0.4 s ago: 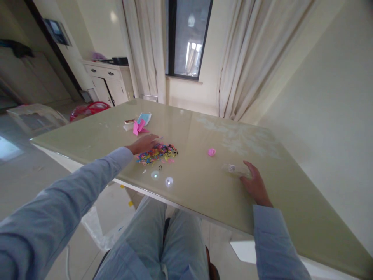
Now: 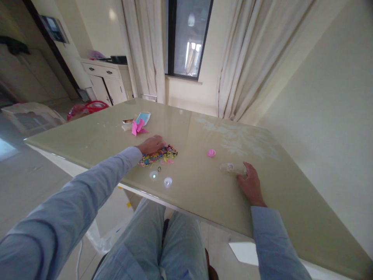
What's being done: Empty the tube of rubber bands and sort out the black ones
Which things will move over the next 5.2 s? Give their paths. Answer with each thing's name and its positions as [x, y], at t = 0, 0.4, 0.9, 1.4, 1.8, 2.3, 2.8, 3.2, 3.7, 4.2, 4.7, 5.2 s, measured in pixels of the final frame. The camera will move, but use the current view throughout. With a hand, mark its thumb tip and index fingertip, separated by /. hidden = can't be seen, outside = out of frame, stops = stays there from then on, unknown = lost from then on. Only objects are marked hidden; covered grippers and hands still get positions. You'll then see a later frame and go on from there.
clear plastic tube: [233, 169] [233, 167] [217, 163] [212, 158] [209, 157] [208, 152] [207, 155] [213, 156] [223, 149] [227, 148] [226, 145] [226, 145]
left hand: [165, 144]/[162, 144] [169, 152]/[170, 143] [167, 150]/[168, 145] [170, 147]/[170, 148] [165, 134]/[163, 138] [164, 141]/[163, 138] [187, 170]/[191, 170] [188, 165]/[192, 166] [189, 167]/[193, 168] [188, 166]/[192, 167] [187, 168]/[191, 168] [186, 174]/[190, 175]
right hand: [238, 174]/[241, 162] [238, 173]/[242, 160] [220, 166]/[225, 156] [217, 162]/[221, 153] [213, 161]/[217, 155] [212, 157]/[218, 151] [209, 157]/[213, 149] [215, 157]/[216, 151] [221, 153]/[227, 147] [222, 151]/[227, 149] [235, 148]/[235, 149] [192, 166]/[194, 175]

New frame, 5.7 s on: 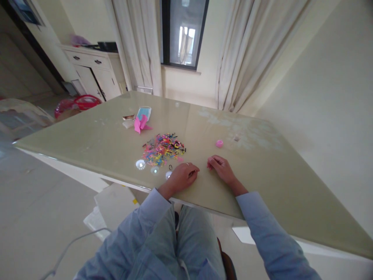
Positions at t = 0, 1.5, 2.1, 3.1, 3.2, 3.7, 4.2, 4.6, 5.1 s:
black rubber band: [171, 166] hidden hidden [208, 139] [213, 142] [229, 143] [243, 148] [240, 151] [248, 160]
left hand: [195, 172]/[200, 173] [167, 155]/[169, 153] [187, 172]/[186, 173] [187, 167]/[181, 178] [187, 167]/[181, 178] [185, 167]/[180, 177] stops
right hand: [209, 158]/[208, 166] [187, 153]/[186, 154] [171, 167]/[169, 164] [209, 140]/[209, 144] [216, 142]/[215, 146] [232, 144]/[229, 148] [247, 149]/[243, 151] [243, 152]/[239, 154] [252, 160]/[250, 164]

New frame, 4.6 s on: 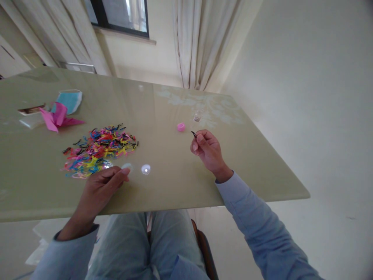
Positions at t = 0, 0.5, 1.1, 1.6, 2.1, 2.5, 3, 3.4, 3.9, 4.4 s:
black rubber band: [194, 135] [208, 142] [222, 148] [220, 150] hidden hidden hidden hidden hidden hidden
black rubber band: hidden hidden hidden hidden hidden hidden hidden hidden [67, 148] [58, 146]
left hand: [129, 169]/[123, 184] [128, 169]/[124, 184] [128, 169]/[122, 185] [127, 168]/[123, 185] [128, 168]/[124, 183] [128, 168]/[126, 182] [111, 167]/[115, 181] [55, 159]/[59, 158] [61, 152]/[69, 152] [48, 149]/[58, 150]
right hand: [199, 135]/[196, 137] [212, 141]/[211, 145] [224, 149]/[224, 152] [223, 150]/[223, 152] [213, 152]/[211, 153] [204, 156]/[202, 157] stops

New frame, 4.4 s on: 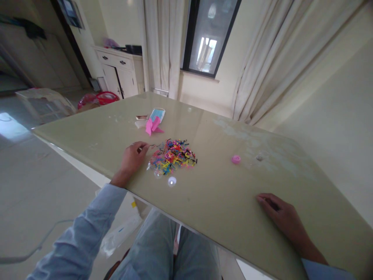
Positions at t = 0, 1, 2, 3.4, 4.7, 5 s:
black rubber band: [152, 145] [189, 166] [263, 181] [279, 204] stops
left hand: [148, 146]/[148, 148] [189, 169]/[184, 166] [264, 191]/[252, 182] [257, 199]/[259, 199] [223, 207]/[226, 207] [222, 207]/[226, 206]
right hand: [258, 198]/[257, 199] [259, 198]/[255, 198] [258, 200]/[254, 200] [271, 231]/[256, 223] [201, 159]/[194, 156] [199, 161]/[195, 161]

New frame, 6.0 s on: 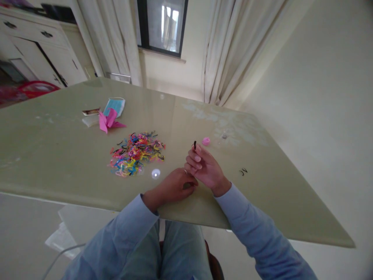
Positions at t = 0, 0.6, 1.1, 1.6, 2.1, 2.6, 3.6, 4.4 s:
black rubber band: [195, 145] [211, 143] [248, 163] [244, 169] hidden hidden hidden hidden
left hand: [193, 187]/[196, 188] [194, 187]/[196, 187] [193, 185]/[195, 187] [194, 184]/[195, 186] [194, 183]/[195, 185] [191, 183]/[193, 184] [183, 175]/[186, 176] [162, 157]/[159, 163]
right hand: [196, 147]/[194, 151] [210, 145]/[208, 148] [252, 162]/[248, 163] [247, 169]/[246, 170] [229, 170]/[223, 166] [212, 169]/[207, 163] [225, 161]/[222, 153] [210, 169]/[204, 167]

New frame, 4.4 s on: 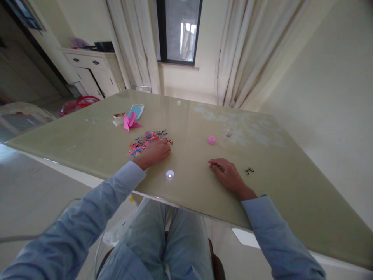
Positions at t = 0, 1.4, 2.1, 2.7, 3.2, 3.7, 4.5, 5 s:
black rubber band: hidden [203, 153] [247, 160] [250, 169] stops
left hand: [169, 151]/[166, 156] [199, 153]/[199, 154] [246, 158]/[244, 161] [247, 166]/[247, 169] [236, 156]/[240, 158] [198, 167]/[202, 168] stops

